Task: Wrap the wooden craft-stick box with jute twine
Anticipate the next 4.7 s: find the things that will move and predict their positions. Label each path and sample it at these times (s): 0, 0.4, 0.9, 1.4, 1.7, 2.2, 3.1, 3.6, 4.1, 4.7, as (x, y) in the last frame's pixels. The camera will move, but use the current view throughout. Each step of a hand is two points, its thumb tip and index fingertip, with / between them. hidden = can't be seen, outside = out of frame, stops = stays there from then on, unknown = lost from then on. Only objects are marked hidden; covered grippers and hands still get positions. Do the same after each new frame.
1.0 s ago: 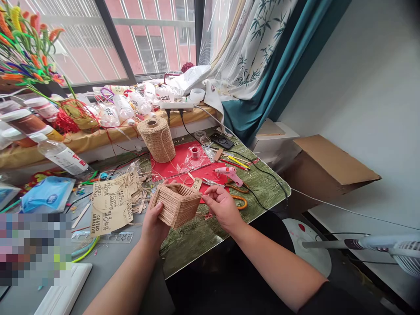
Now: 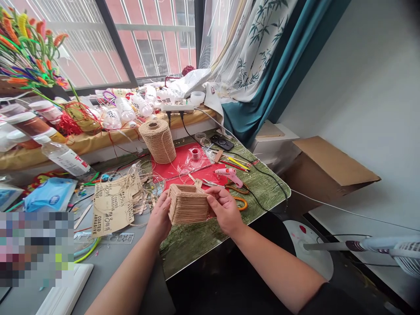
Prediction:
twine-wrapped craft-stick box: (189, 205) (188, 206) (187, 208) (187, 209) (187, 210) (187, 214) (198, 213) (194, 213) stops
jute twine strand: (206, 193) (203, 195) (204, 198) (203, 200) (202, 199) (205, 202) (200, 199) (194, 200) (197, 198) (198, 199)
left hand: (171, 197)/(175, 189) (180, 212)/(182, 191) (175, 216)/(180, 192) (174, 216)/(180, 192) (173, 214)/(181, 194) (172, 217)/(185, 200) (188, 209)/(187, 195) (196, 228)/(189, 200) (193, 226)/(189, 202) (193, 227)/(191, 204)
right hand: (208, 196)/(207, 194) (204, 200)/(203, 196) (205, 205)/(206, 198) (206, 202)/(203, 200) (207, 202)/(201, 200) (205, 208)/(204, 202) (205, 200)/(201, 201) (200, 203)/(195, 203) stops

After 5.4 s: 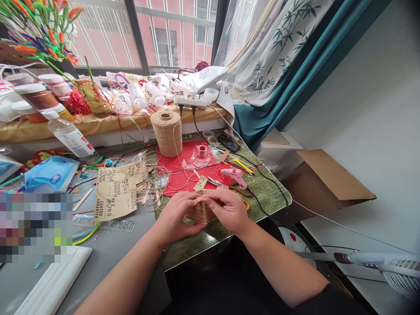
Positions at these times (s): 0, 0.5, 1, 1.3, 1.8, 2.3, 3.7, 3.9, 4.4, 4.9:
jute twine strand: (203, 198) (208, 195) (210, 191) (210, 191) (202, 194) (205, 193) (207, 193) (206, 192) (205, 192) (208, 195)
left hand: (201, 223)/(203, 202) (200, 220)/(202, 199) (199, 219)/(200, 198) (198, 219)/(199, 199) (201, 222)/(200, 194) (194, 214)/(197, 196) (193, 214)/(201, 193) (202, 213)/(206, 190) (202, 218)/(205, 193) (202, 222)/(205, 197)
right hand: (207, 200)/(202, 199) (212, 197)/(209, 195) (210, 193)/(211, 193) (210, 193)/(209, 191) (204, 196)/(201, 195) (207, 194)/(205, 193) (210, 195)/(207, 195) (208, 196)/(205, 194) (208, 196)/(206, 194) (210, 199)/(210, 199)

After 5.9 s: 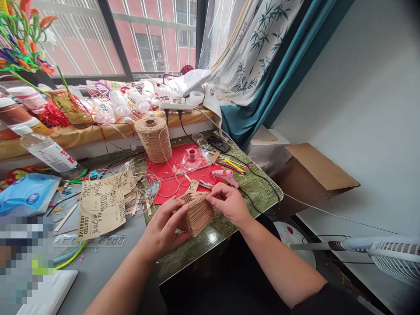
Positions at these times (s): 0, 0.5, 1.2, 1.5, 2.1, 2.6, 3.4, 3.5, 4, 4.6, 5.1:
twine-wrapped craft-stick box: (196, 214) (198, 215) (191, 218) (190, 217) (191, 217) (198, 215) (198, 228) (198, 228) stops
jute twine strand: (206, 197) (207, 197) (197, 202) (203, 202) (205, 203) (205, 202) (204, 209) (203, 209) (201, 204) (208, 206) (207, 205)
left hand: (188, 228)/(187, 208) (190, 229)/(182, 198) (192, 231)/(195, 202) (189, 230)/(196, 204) (190, 229)/(197, 203) (207, 231)/(207, 203) (197, 245)/(186, 217) (196, 244)/(186, 216) (192, 242)/(188, 212) stops
right hand: (207, 198)/(211, 199) (208, 198)/(209, 198) (196, 203)/(198, 204) (204, 202)/(203, 204) (205, 204)/(205, 203) (207, 205)/(201, 203) (206, 211)/(205, 211) (206, 211)/(204, 212) (204, 206)/(203, 206) (209, 208)/(209, 210) (209, 207)/(210, 211)

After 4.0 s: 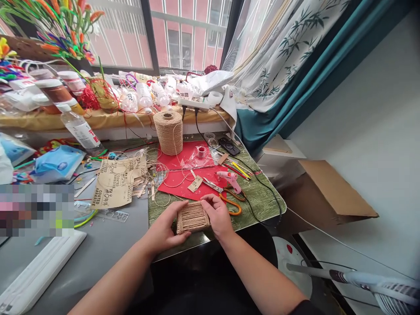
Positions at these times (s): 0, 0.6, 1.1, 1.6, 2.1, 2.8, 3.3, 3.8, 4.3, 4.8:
twine-wrapped craft-stick box: (193, 217) (193, 217) (193, 217) (202, 217) (195, 226) (190, 231) (193, 230) (195, 229) (195, 229) (193, 226)
jute twine strand: (201, 199) (207, 202) (206, 201) (209, 203) (202, 210) (194, 216) (200, 214) (205, 211) (207, 209) (202, 207)
left hand: (186, 231)/(187, 203) (184, 231)/(186, 205) (186, 230)/(188, 204) (209, 229)/(209, 203) (198, 240)/(192, 208) (191, 247)/(182, 217) (192, 246)/(183, 219) (191, 245)/(183, 218) (192, 245)/(183, 218) (189, 240)/(182, 213)
right hand: (202, 201)/(202, 201) (208, 203)/(207, 205) (207, 203)/(208, 207) (210, 206)/(207, 207) (206, 212)/(202, 213) (198, 220)/(194, 221) (205, 215)/(203, 217) (208, 214)/(208, 212) (208, 210)/(209, 209) (205, 208)/(201, 207)

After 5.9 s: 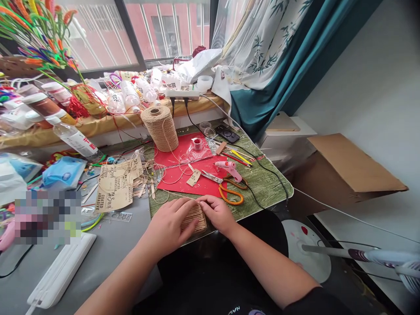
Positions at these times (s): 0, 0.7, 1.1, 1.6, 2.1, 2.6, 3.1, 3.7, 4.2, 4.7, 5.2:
twine-wrapped craft-stick box: (194, 218) (196, 219) (192, 225) (189, 227) (186, 227) (183, 224) (181, 226) (187, 225) (188, 225) (191, 224) (192, 224)
jute twine strand: (199, 200) (199, 203) (193, 207) (195, 208) (199, 207) (192, 205) (186, 205) (190, 206) (189, 208) (194, 204) (199, 207)
left hand: (194, 220)/(200, 204) (202, 231)/(201, 202) (198, 237)/(192, 206) (191, 240)/(180, 210) (186, 242)/(174, 213) (181, 240)/(171, 210) (173, 235)/(161, 204) (198, 234)/(193, 206) (178, 214)/(181, 214) (199, 237)/(196, 203) (194, 237)/(183, 209)
right hand: (200, 203)/(194, 202) (200, 204)/(199, 202) (194, 211)/(193, 209) (200, 213)/(196, 210) (201, 209)/(203, 209) (195, 207)/(193, 205) (189, 207)/(188, 206) (193, 209)/(192, 206) (194, 209)/(191, 207) (195, 210)/(192, 207) (202, 212)/(200, 211)

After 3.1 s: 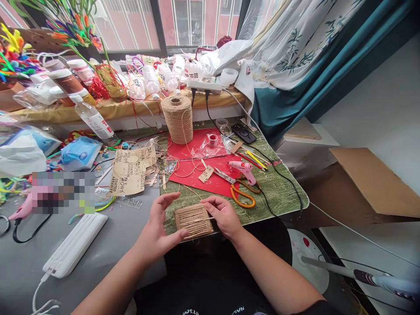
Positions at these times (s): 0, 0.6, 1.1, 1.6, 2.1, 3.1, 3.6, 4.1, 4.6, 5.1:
twine-wrapped craft-stick box: (194, 221) (200, 221) (201, 222) (205, 221) (207, 222) (201, 222) (204, 223) (195, 222) (188, 221) (186, 227)
jute twine strand: (201, 201) (204, 202) (205, 204) (208, 201) (215, 205) (210, 205) (211, 206) (209, 203) (196, 199) (196, 204)
left hand: (187, 230)/(177, 197) (211, 233)/(208, 204) (194, 210)/(197, 210) (212, 236)/(213, 201) (208, 235)/(200, 205) (208, 238)/(205, 198) (209, 233)/(207, 206) (195, 236)/(186, 209) (186, 237)/(179, 211) (178, 241)/(179, 215)
right hand: (204, 204)/(202, 202) (207, 206)/(205, 203) (208, 206)/(204, 204) (209, 207)/(205, 203) (219, 211)/(216, 209) (211, 208)/(210, 207) (214, 208)/(214, 209) (212, 205)/(212, 208) (206, 205)/(200, 200) (200, 209)/(196, 208)

